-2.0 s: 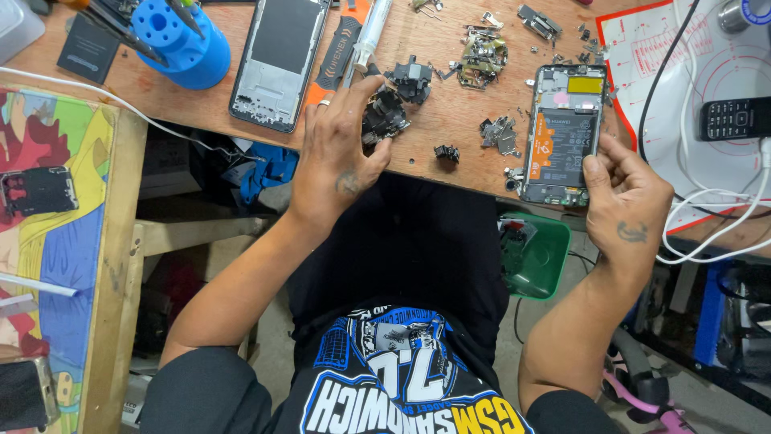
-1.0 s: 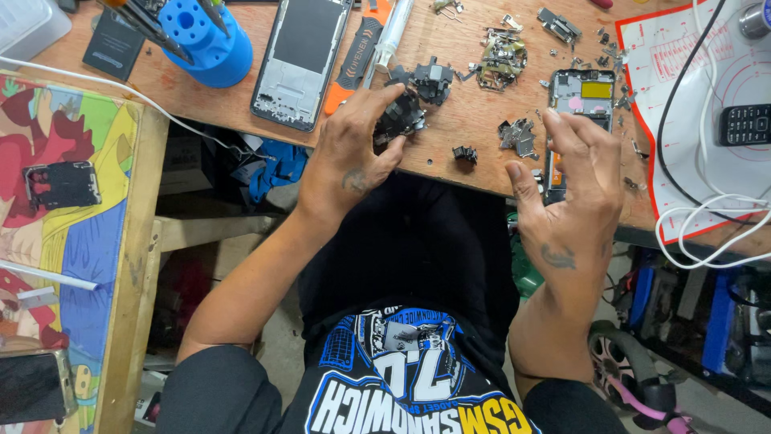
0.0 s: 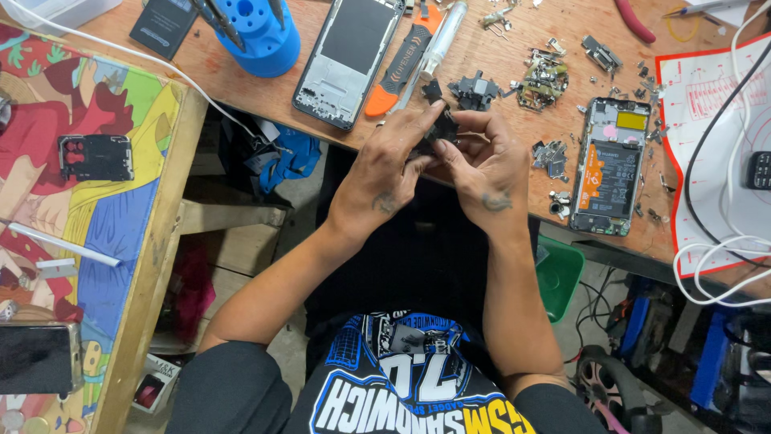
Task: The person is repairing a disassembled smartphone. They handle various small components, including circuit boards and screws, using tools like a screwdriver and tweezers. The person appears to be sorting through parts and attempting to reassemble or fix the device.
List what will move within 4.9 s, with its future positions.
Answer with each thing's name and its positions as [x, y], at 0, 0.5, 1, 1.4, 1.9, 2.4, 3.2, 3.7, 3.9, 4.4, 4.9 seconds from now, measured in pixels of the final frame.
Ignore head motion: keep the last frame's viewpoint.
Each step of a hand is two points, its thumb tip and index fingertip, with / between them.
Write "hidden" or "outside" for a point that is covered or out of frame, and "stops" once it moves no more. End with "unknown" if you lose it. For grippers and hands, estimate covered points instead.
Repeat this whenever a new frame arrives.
large bunch of black and silver phone parts: [438, 123] [438, 129] [439, 120] [423, 120] [318, 111] [199, 108] [92, 140] [95, 142] [84, 137] [82, 132] [95, 131]
black plastic motherboard cover: [96, 158] [96, 158] [96, 158] [96, 158] [96, 158] [100, 168] [49, 236] stops
left hand: [421, 160]/[442, 97] [436, 158]/[429, 98] [412, 166]/[409, 124] [386, 181]/[371, 130] [240, 209]/[160, 158] [84, 197]/[37, 172] [50, 206]/outside [57, 193]/outside [59, 188]/[4, 179] [53, 162]/outside [439, 139]/[416, 76]
right hand: [438, 143]/[451, 118] [451, 140]/[471, 119] [433, 147]/[448, 110] [407, 141]/[428, 114] [284, 151]/[297, 114] [158, 143]/[155, 103] [57, 164]/[35, 129] [85, 162]/[33, 129] [69, 163]/[24, 129] [149, 136]/[110, 97] [469, 115]/[482, 67]

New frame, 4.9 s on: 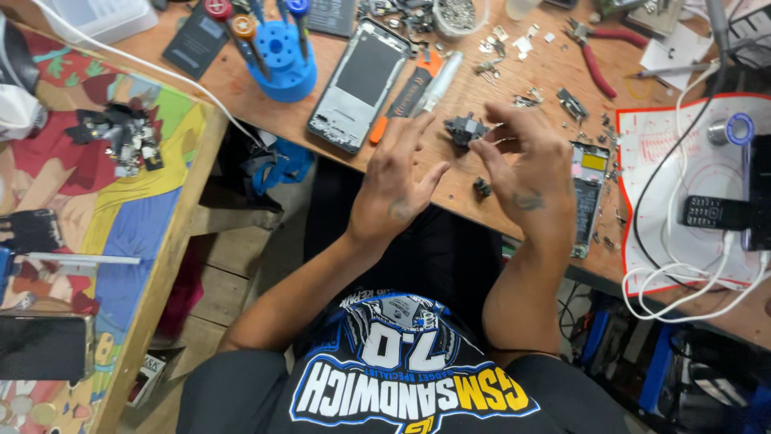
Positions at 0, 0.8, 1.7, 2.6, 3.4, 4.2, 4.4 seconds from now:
bunch of dark flat phone parts: [465, 130] [470, 128] [413, 119] [84, 205] [106, 204] stops
small clump of black parts: [482, 188] [482, 188] [482, 188] [482, 188] [482, 188] [482, 188] [524, 185]
left hand: [446, 167]/[432, 111] [457, 155]/[453, 109] [391, 172]/[372, 114] [48, 273]/[15, 253] [28, 258]/outside [520, 202]/[528, 160] [535, 192]/[540, 180]
right hand: [473, 149]/[488, 110] [467, 136]/[478, 111] [398, 143]/[409, 108] [40, 252]/outside [89, 265]/[26, 199] [599, 176]/[607, 158] [593, 162]/[608, 133]

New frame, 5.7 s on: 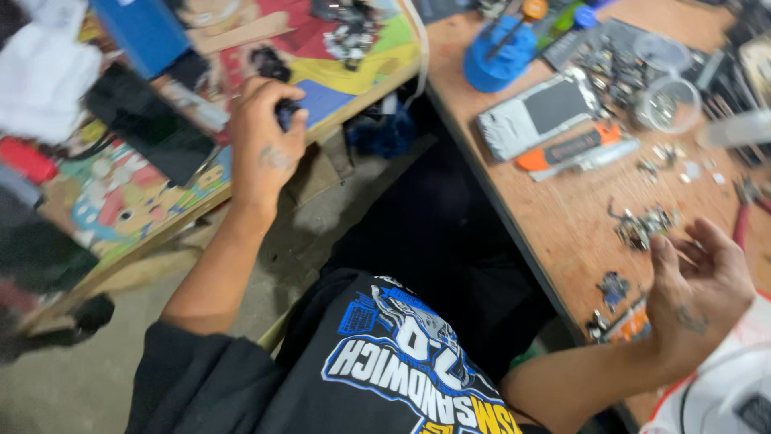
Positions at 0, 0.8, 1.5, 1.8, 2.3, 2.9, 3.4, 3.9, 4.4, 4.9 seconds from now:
small clump of black parts: [286, 112] [322, 124] stops
pile of gold and silver metal scraps: [644, 227] [644, 227] [637, 245] [634, 243] [631, 241] [709, 299] outside [542, 416] hidden hidden
left hand: [301, 117]/[291, 99] [646, 264]/[678, 218] [640, 249]/[690, 221] [648, 247]/[672, 235] [651, 243]/[670, 233] [737, 295]/[751, 286] outside outside/[567, 431] [559, 426]/[560, 416] outside/[677, 432]
right hand: [654, 240]/[692, 225] [640, 265]/[707, 237] [637, 262]/[681, 228] [651, 258]/[671, 236] [666, 262]/[669, 236] [764, 322]/outside outside [559, 430]/[563, 425] outside/[547, 433] outside

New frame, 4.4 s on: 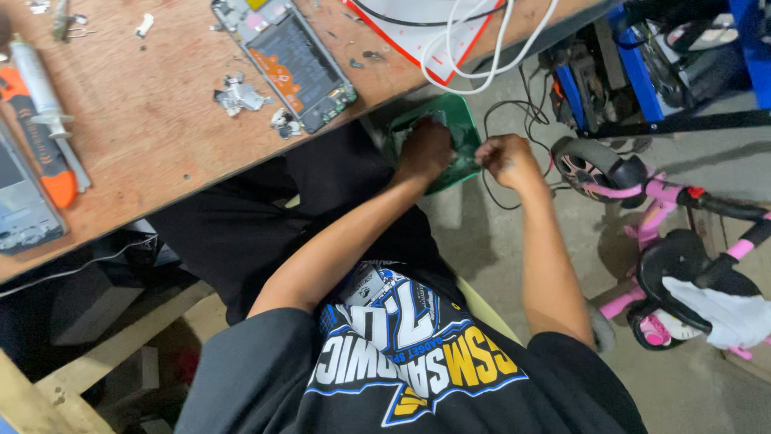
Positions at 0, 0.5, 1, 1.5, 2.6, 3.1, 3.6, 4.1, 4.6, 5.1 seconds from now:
bundle of grey metal strips: outside outside outside outside [224, 1] outside outside outside stops
small pile of silver metal plates: [240, 95] [240, 95] [240, 95] [240, 95] [240, 95] [240, 95] [240, 95] [240, 95] [245, 120] [256, 124]
small flat silver bracket: [145, 24] [145, 24] [160, 53] hidden hidden hidden hidden hidden hidden [185, 55]
left hand: [455, 155]/[448, 148] [347, 154]/[345, 147] [190, 52]/[174, 39] [184, 42]/[178, 54] [175, 38]/[170, 37] [186, 41]/[189, 37] [197, 41]/[189, 41] [207, 44]/[210, 38] [195, 51]/[190, 36] [186, 50]/[181, 38]
right hand: [484, 158]/[477, 153] [393, 142]/[391, 125] [247, 5]/outside [238, 9]/outside [211, 23]/outside outside outside [305, 78]/[311, 27] [274, 130]/[228, 99] [278, 121]/[241, 116]

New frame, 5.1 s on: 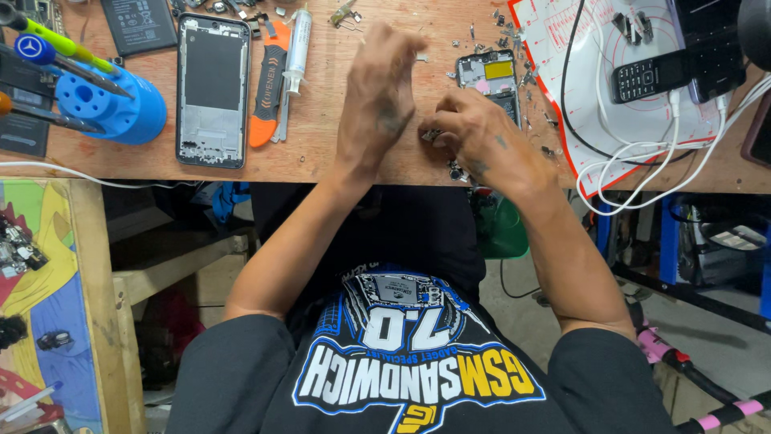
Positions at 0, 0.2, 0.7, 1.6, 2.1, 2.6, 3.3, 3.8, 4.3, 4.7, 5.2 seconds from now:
opened smartphone with exposed battery: [492, 87] [492, 87] [492, 87] [492, 87] [492, 87] [492, 87] [492, 87] [492, 87] [492, 87] [495, 119] [506, 112]
small pile of silver metal plates: [432, 136] [433, 129] [470, 107] hidden hidden hidden hidden hidden hidden hidden hidden
left hand: [415, 55]/[421, 46] [416, 129]/[427, 101] [420, 137]/[426, 120] [422, 136]/[425, 133] [425, 129]/[428, 127] [411, 138]/[412, 119] [507, 189]/[515, 182] [544, 247]/[560, 223] [478, 175]/[481, 162] [419, 139]/[420, 124] [407, 128]/[409, 115]
right hand: [449, 141]/[424, 125] [446, 136]/[427, 115] [464, 121]/[470, 102] [534, 235]/[530, 218] [537, 238]/[537, 226] [433, 159]/[435, 132] [514, 199]/[520, 176] [548, 239]/[546, 228] [505, 167]/[541, 140] [481, 154]/[529, 104] [485, 142]/[539, 98]

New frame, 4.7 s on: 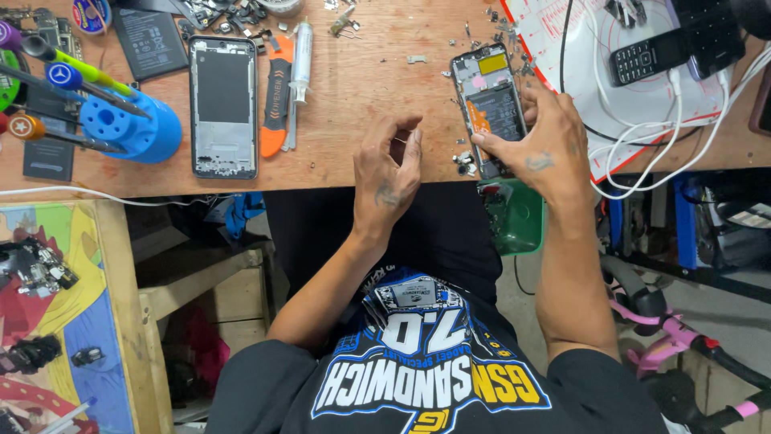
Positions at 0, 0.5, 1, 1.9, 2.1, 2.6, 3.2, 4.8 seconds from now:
opened smartphone with exposed battery: [490, 110] [500, 102] [469, 79] [334, 117] [337, 115] [336, 117] [354, 148] [339, 114]
small metal piece with thin wires: [342, 23] [342, 23] [342, 23] [342, 23] [342, 23] [337, 19] [293, 104] [292, 114]
left hand: [415, 132]/[415, 118] [404, 122]/[404, 110] [392, 115]/[390, 99] [344, 156]/[303, 106] [346, 156]/[305, 109] [339, 156]/[298, 115] [327, 146]/[286, 109] [309, 127]/[297, 104]
right hand: [478, 145]/[523, 93] [482, 133]/[532, 86] [478, 83]/[491, 47] [352, 38]/[360, 38] [350, 37]/[357, 35] [349, 27]/[359, 21] [314, 102]/[332, 100] outside

